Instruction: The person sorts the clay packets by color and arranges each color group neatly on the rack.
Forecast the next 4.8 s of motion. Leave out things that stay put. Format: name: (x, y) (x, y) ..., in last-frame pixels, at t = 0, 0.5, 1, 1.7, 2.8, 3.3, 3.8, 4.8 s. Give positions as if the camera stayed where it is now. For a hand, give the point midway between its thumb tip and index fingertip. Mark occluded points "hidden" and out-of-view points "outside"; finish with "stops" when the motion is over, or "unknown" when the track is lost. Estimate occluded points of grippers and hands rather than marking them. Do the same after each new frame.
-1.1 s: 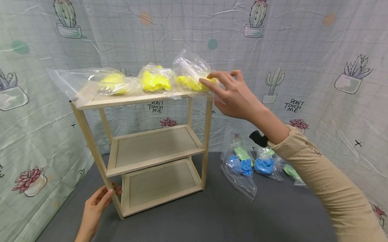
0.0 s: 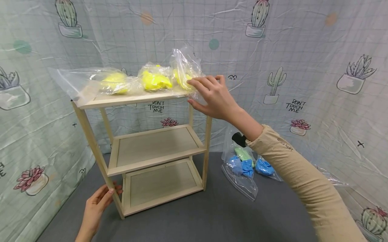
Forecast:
right hand: (186, 91) (192, 92) (210, 104) (237, 140) (246, 166) (245, 170) (242, 172) (242, 179)

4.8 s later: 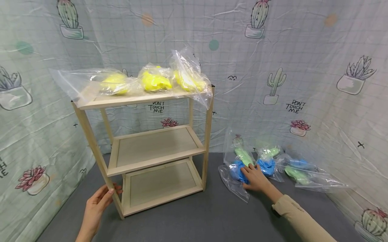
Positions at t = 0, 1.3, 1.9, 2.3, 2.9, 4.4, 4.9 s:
blue clay in clear bag: (239, 171) (240, 170) (245, 158) (240, 152) (206, 151) (186, 145) (180, 146)
right hand: (241, 179) (238, 175) (244, 166) (240, 161) (206, 158) (183, 154) (178, 155)

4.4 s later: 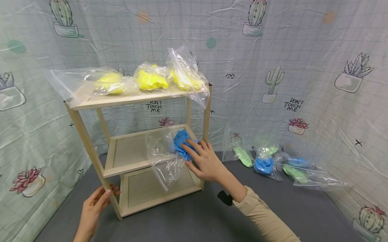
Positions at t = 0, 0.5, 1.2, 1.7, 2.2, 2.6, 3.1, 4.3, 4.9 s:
blue clay in clear bag: (183, 145) (178, 146) (157, 145) (139, 145) (132, 145) stops
right hand: (181, 154) (175, 155) (154, 153) (135, 154) (126, 153) (129, 155) (146, 164) (243, 169) (260, 167)

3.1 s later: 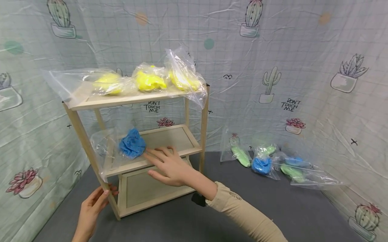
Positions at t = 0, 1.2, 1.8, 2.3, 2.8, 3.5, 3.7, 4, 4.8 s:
blue clay in clear bag: (261, 165) (261, 165) (260, 165) (260, 165) (260, 165) (259, 166) (259, 167) (257, 169) (251, 171)
right hand: (144, 164) (241, 168) (258, 167) (257, 166) (255, 166) (256, 168) (256, 168) (254, 170) (245, 171)

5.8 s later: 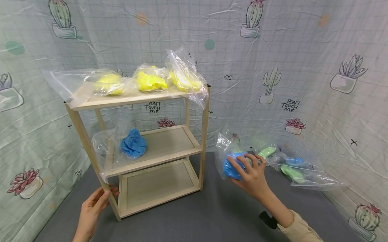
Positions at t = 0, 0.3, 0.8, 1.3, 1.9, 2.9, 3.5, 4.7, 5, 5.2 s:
blue clay in clear bag: (235, 166) (225, 161) (202, 152) (182, 146) (178, 147) (175, 146) (168, 142) (160, 139) stops
right hand: (227, 167) (217, 164) (194, 157) (178, 150) (173, 156) (167, 153) (161, 150) (156, 147) (162, 149) (165, 151)

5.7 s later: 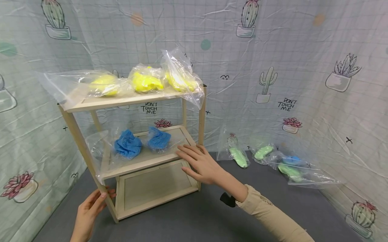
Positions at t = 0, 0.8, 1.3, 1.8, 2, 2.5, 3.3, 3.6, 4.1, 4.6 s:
blue clay in clear bag: (291, 160) (291, 160) (291, 160) (291, 160) (291, 160) (289, 160) (290, 162) (288, 163) (285, 163) (282, 164)
right hand: (177, 161) (231, 167) (266, 161) (290, 155) (290, 154) (285, 161) (282, 166) (281, 166) (280, 165) (272, 165)

